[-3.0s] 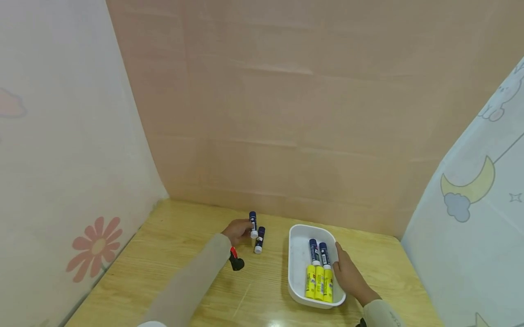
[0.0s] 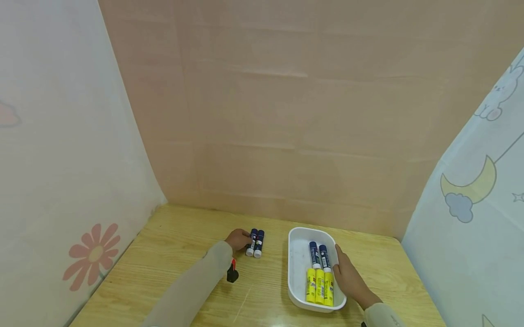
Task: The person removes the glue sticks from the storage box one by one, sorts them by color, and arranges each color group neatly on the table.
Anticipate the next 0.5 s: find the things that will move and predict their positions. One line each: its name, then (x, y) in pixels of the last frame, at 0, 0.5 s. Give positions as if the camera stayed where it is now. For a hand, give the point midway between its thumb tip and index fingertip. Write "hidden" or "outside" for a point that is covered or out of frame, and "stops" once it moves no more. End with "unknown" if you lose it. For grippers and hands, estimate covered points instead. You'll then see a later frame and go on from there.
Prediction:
left hand: (254, 241) (253, 229)

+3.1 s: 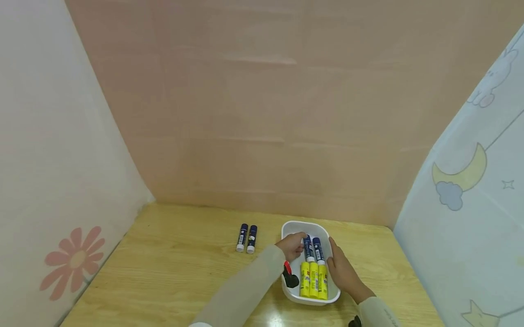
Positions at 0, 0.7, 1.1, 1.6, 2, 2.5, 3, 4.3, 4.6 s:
blue glue stick: (309, 249) (312, 248) (312, 248) (316, 250) (317, 251) (319, 252) (319, 252) (319, 248) (314, 241)
left hand: (310, 241) (316, 243) (316, 246) (320, 251) (319, 253) (320, 253) (321, 253) (323, 249) (317, 241)

